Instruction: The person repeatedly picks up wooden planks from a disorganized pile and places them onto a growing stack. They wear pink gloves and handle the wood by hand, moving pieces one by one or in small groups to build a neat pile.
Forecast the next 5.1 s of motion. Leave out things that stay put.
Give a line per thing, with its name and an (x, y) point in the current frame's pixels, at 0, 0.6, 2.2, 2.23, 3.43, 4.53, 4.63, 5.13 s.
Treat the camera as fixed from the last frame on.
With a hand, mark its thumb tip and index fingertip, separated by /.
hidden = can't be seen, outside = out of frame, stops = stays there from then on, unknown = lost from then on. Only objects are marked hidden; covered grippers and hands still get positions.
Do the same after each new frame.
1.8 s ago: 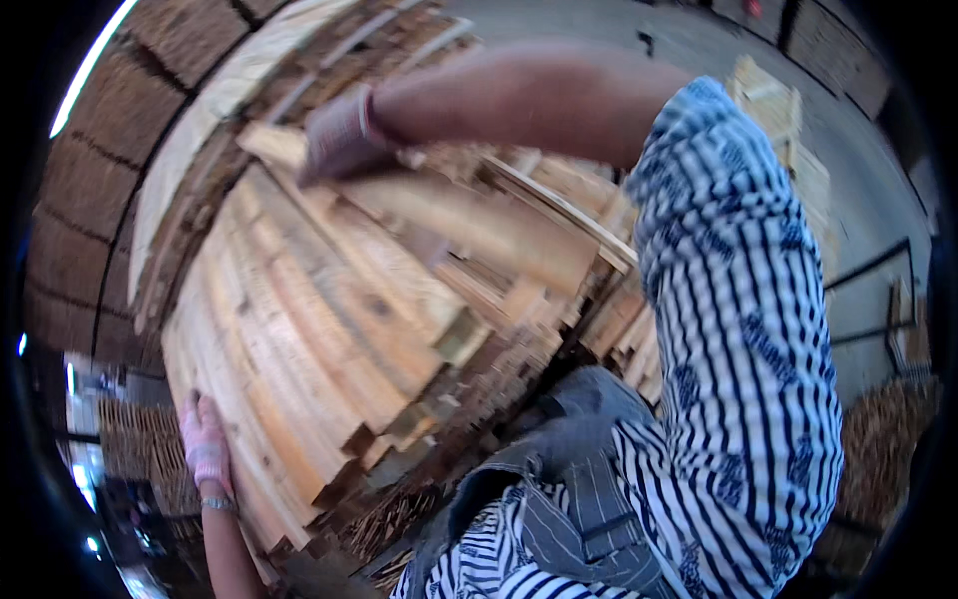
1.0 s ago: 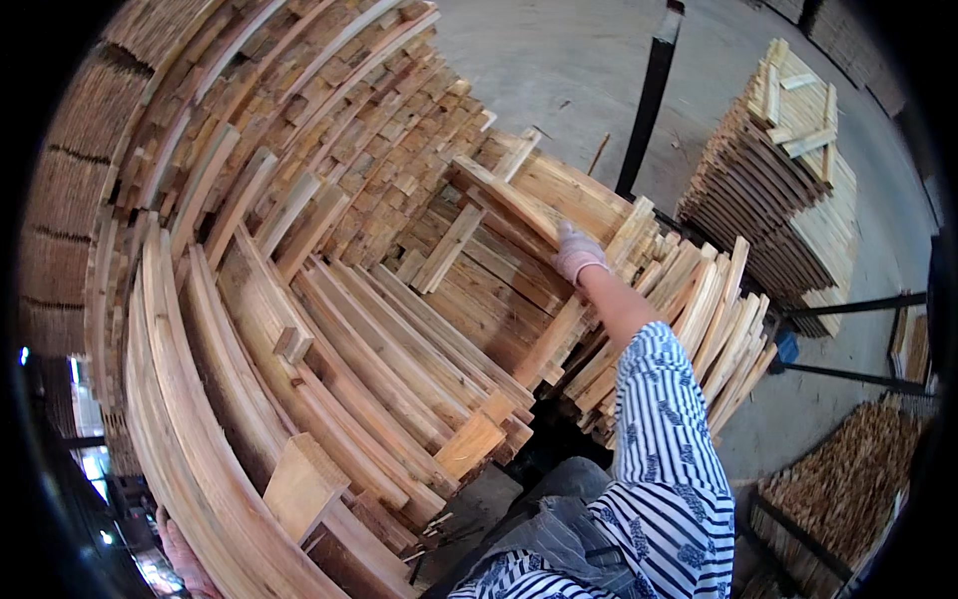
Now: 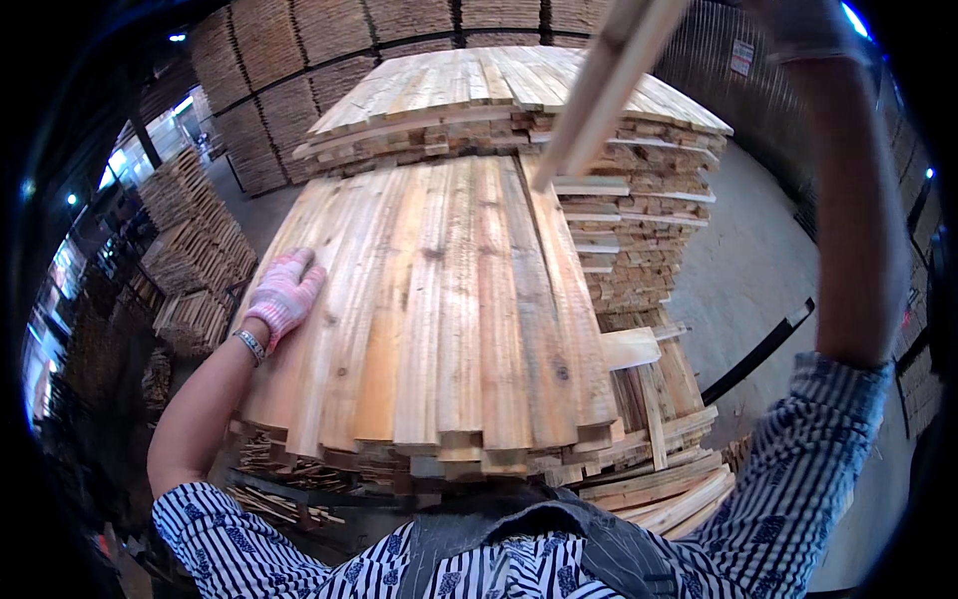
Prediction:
flat wooden plank: (653, 412) (653, 412) (653, 412) (653, 412) (659, 473) (617, 497) (634, 486) (715, 391)
pale narrow wooden batten: (614, 75) (390, 76) (446, 165) stops
thin wooden slat: hidden hidden hidden hidden hidden (641, 513) (663, 505) (746, 390)
left hand: (315, 272)/(301, 256) outside (453, 146)/(454, 123) (469, 148)/(468, 124) (667, 486)/(662, 485) (634, 509)/(631, 503) (654, 492)/(649, 484) (704, 487)/(708, 463)
right hand: outside (334, 74)/(379, 52) (663, 499)/(669, 497) (663, 497)/(668, 497) (599, 523)/(600, 524) (585, 536)/(603, 545) (612, 531)/(623, 538) (641, 512)/(693, 494)

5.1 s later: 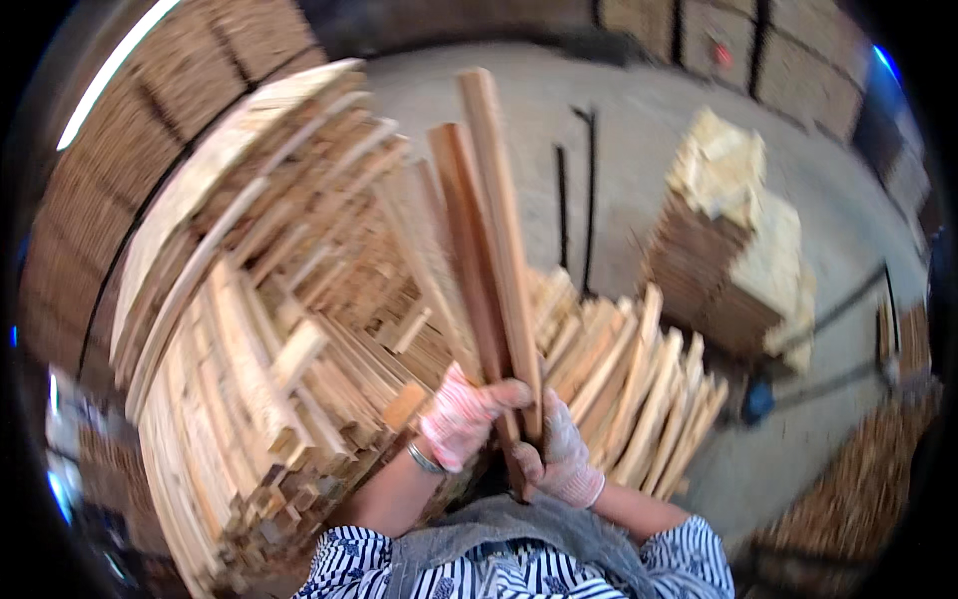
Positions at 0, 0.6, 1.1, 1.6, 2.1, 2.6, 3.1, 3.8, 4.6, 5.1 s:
flat wooden plank: (476, 285) (101, 324) (54, 303) (43, 357) (189, 440) (196, 455) (203, 477) (186, 481) stops
thin wooden slat: (506, 255) (245, 252) (63, 272) (278, 89) (292, 202) (313, 196) (404, 212) (602, 354) (640, 380) hidden

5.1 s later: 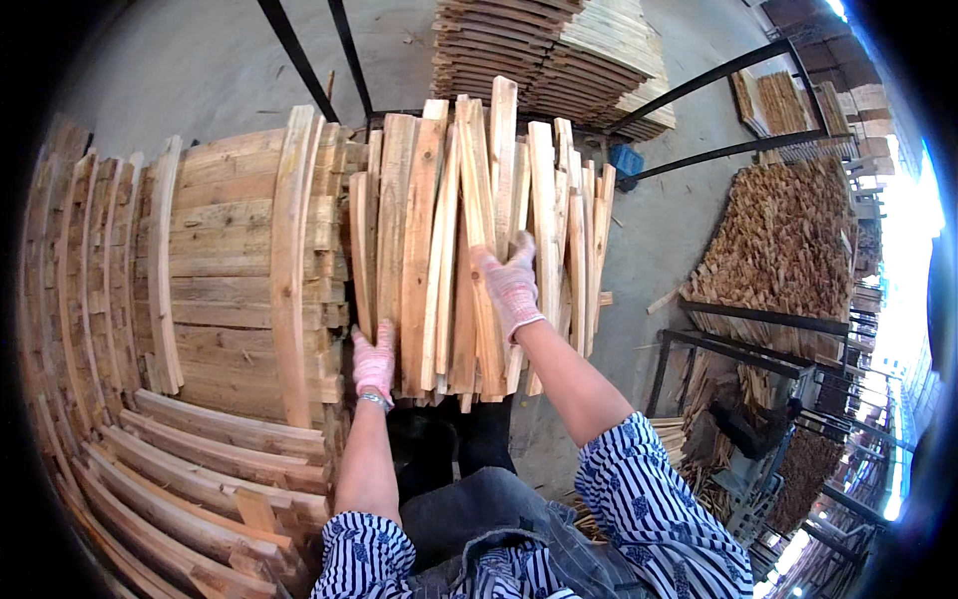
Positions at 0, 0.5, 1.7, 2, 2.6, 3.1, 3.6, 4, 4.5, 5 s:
bunch of wooden planks: (476, 240) (436, 258) (431, 261) (435, 267) (451, 302) (458, 365) hidden hidden hidden hidden
left hand: (387, 320)/(351, 325) (394, 328)/(373, 314) (414, 365)/(396, 363) (418, 364)/(414, 360) (435, 394)/(414, 365) (477, 436)/(465, 408) outside unknown
right hand: (482, 248)/(522, 238) (416, 281)/(473, 243) (435, 322)/(488, 280) (447, 311)/(496, 268) (472, 371)/(508, 315) (491, 408)/(511, 360) (596, 589)/(527, 327) unknown

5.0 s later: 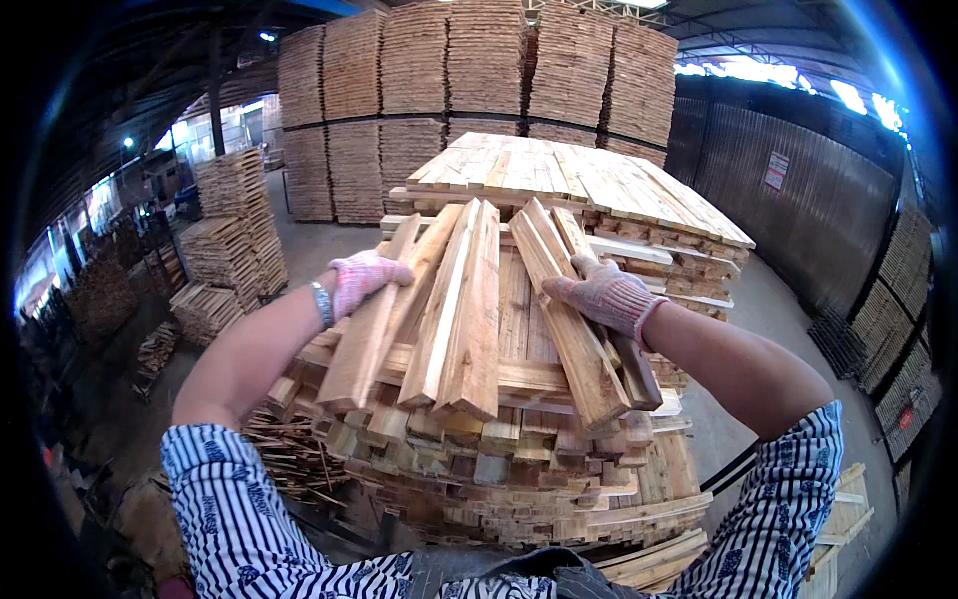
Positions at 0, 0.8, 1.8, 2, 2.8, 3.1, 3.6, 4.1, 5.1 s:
bunch of wooden planks: (427, 307) (353, 297) (382, 296) (380, 288) (367, 287) (371, 281) (380, 278) (376, 283) (385, 284)
knotty wooden plank: (569, 311) (557, 337) (557, 337) (557, 337) (557, 337) (557, 337) (570, 303) (589, 287) (419, 301)
left hand: (412, 279)/(402, 274) (388, 271)/(378, 242) (432, 285)/(418, 262) (418, 231)/(408, 220) (370, 255)/(371, 268) (371, 255)/(369, 261) (414, 263)/(391, 241) (411, 265)/(389, 242) (408, 263)/(404, 249)
right hand: (549, 287)/(585, 264) (461, 289)/(494, 268) (473, 297)/(498, 267) (482, 270)/(518, 254) (372, 298)/(396, 273) (358, 256)/(407, 254) (560, 276)/(555, 251) (569, 285)/(582, 234) (445, 291)/(438, 276)

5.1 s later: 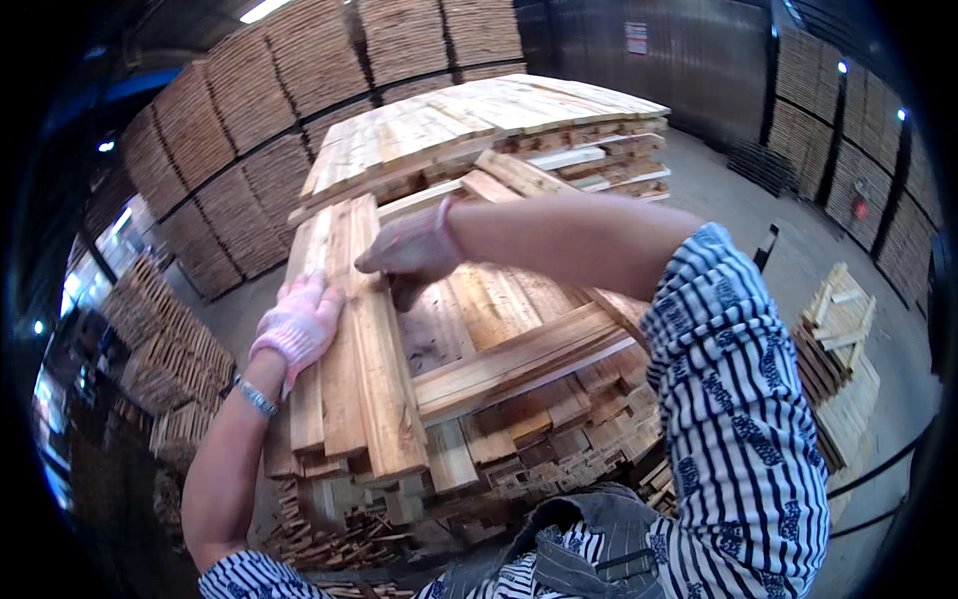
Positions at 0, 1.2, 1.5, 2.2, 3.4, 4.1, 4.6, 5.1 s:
knotty wooden plank: (382, 329) (364, 316) (364, 316) (364, 316) hidden hidden hidden hidden
reddish wooden plank: (501, 195) (538, 257) (440, 278) (419, 310) hidden hidden hidden hidden
light wooden plank: (539, 183) (539, 183) (539, 183) (464, 259) hidden hidden hidden hidden
bunch of mixed wooden planks: hidden hidden hidden hidden hidden (721, 471) (723, 469) (741, 457)
left hand: (337, 292)/(321, 279) (325, 304)/(308, 291) (308, 313)/(295, 304) (285, 318)/(304, 332) (292, 335)/(258, 287) (662, 488)/(656, 494) (655, 496)/(646, 511) (737, 459)/(724, 476)
right hand: (395, 299)/(377, 287) (494, 213)/(501, 227) (416, 264)/(425, 249) (423, 236)/(416, 230) (736, 210)/(730, 208) (709, 509)/(707, 523) (706, 475)/(721, 496) (747, 471)/(737, 487)

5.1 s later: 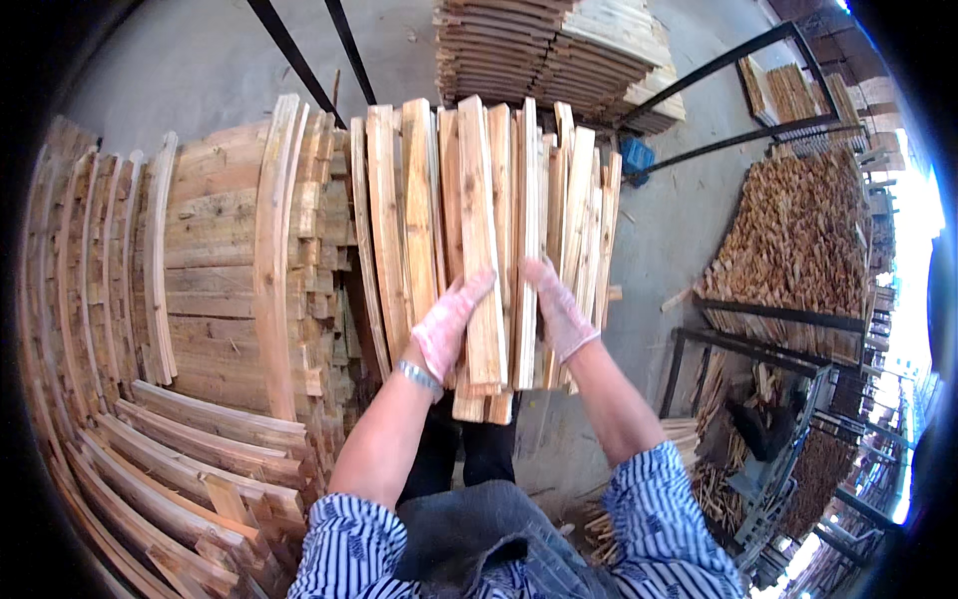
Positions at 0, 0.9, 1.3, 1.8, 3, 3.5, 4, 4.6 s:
bunch of mixed wooden planks: (491, 255) (373, 274) hidden hidden hidden hidden hidden hidden
left hand: (487, 272)/(493, 282) (532, 564)/(310, 420) unknown
right hand: (528, 263)/(534, 259) (546, 327)/(489, 281) unknown

